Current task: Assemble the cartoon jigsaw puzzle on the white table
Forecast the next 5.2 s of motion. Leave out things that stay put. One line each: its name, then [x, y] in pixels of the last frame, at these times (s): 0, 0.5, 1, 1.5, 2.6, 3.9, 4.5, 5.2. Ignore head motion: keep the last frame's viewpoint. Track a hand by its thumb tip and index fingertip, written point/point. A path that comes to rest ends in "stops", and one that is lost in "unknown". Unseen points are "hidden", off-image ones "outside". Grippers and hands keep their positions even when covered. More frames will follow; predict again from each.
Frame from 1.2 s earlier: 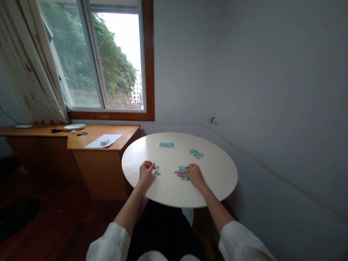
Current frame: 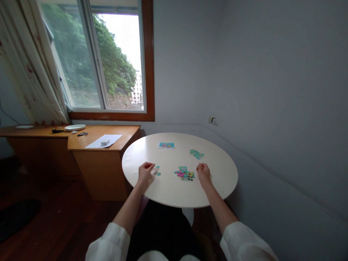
teal jigsaw piece: [154, 165] [154, 164] [153, 163] [153, 163] [154, 163] [176, 169] stops
left hand: [155, 165]/[153, 166] [155, 164]/[154, 165] [154, 164]/[154, 162] [154, 163]/[153, 163] [155, 163]/[154, 164] [175, 168]/[176, 168] stops
right hand: [199, 163]/[199, 167] [194, 164]/[197, 168] [192, 165]/[198, 171] [192, 164]/[197, 168] [194, 167]/[198, 170] [187, 171]/[183, 167] [185, 173]/[180, 169] [184, 173]/[180, 170]

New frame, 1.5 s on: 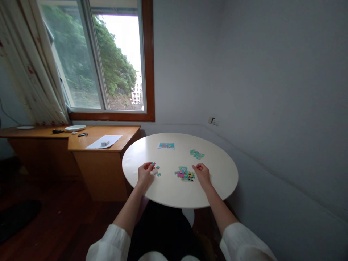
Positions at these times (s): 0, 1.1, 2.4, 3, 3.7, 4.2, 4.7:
teal jigsaw piece: [153, 164] [154, 164] [176, 169] [178, 171] [178, 171] [178, 171] hidden
left hand: [154, 164]/[153, 164] [155, 164]/[154, 164] [176, 168]/[176, 168] [176, 169]/[177, 170] [175, 169]/[176, 171] [175, 169]/[176, 171] [176, 171]/[179, 172]
right hand: [192, 164]/[197, 168] [194, 168]/[198, 171] [187, 171]/[183, 167] [185, 174]/[180, 169] stops

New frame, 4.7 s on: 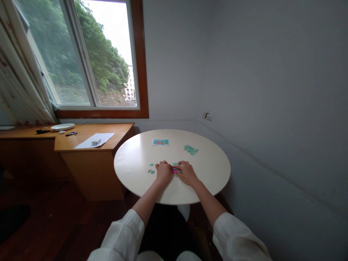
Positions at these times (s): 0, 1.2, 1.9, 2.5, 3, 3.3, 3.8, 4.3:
green patterned jigsaw piece: [153, 172] [153, 172] [153, 172] [153, 172] [153, 171] [153, 170] [156, 168] [161, 163]
left hand: [170, 168]/[173, 169] [171, 169]/[172, 170] [170, 168]/[172, 168] [139, 164]/[143, 163] [149, 170]/[150, 167] [149, 172]/[151, 169] [146, 166]/[148, 165] [151, 163]/[153, 164]
right hand: [178, 171]/[173, 167] [177, 171]/[173, 167] [176, 169]/[174, 166] [159, 170]/[157, 168] [153, 171]/[153, 169] [153, 171]/[154, 169] [156, 170]/[156, 166] [160, 163]/[160, 163]

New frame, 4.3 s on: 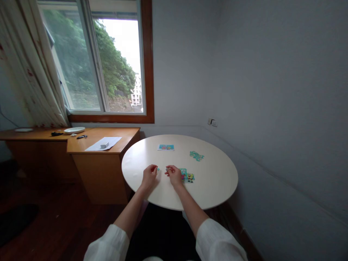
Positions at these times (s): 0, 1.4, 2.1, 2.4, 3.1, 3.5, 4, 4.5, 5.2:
left hand: [157, 168]/[159, 168] [164, 171]/[165, 168] stops

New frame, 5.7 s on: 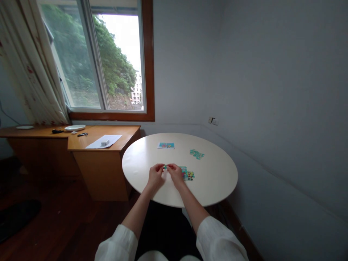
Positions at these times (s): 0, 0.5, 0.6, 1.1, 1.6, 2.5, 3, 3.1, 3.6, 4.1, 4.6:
green patterned jigsaw piece: [165, 167] [165, 166] [165, 166] [190, 160] [194, 168] [193, 169] [193, 169] [193, 169] [195, 172] stops
left hand: [164, 167]/[165, 166] [165, 168]/[165, 167] [165, 168]/[164, 166] [166, 169]/[167, 167] [178, 181]/[180, 174] stops
right hand: [167, 166]/[167, 166] [165, 167]/[166, 166] [165, 166]/[166, 166] [190, 160]/[190, 160] [195, 167]/[194, 167] [193, 168]/[193, 168] [195, 169]/[194, 169] [195, 170]/[194, 169] [196, 172]/[195, 172] [196, 173]/[195, 173] [197, 171]/[193, 168]

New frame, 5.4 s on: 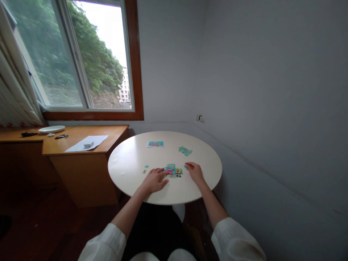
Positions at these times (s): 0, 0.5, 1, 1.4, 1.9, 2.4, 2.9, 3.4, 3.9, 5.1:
right hand: [186, 164]/[185, 164] [185, 164]/[186, 165] [184, 168]/[183, 169] [183, 169]/[182, 170] [183, 169]/[182, 171] [184, 170]/[183, 169] [184, 171]/[185, 169] stops

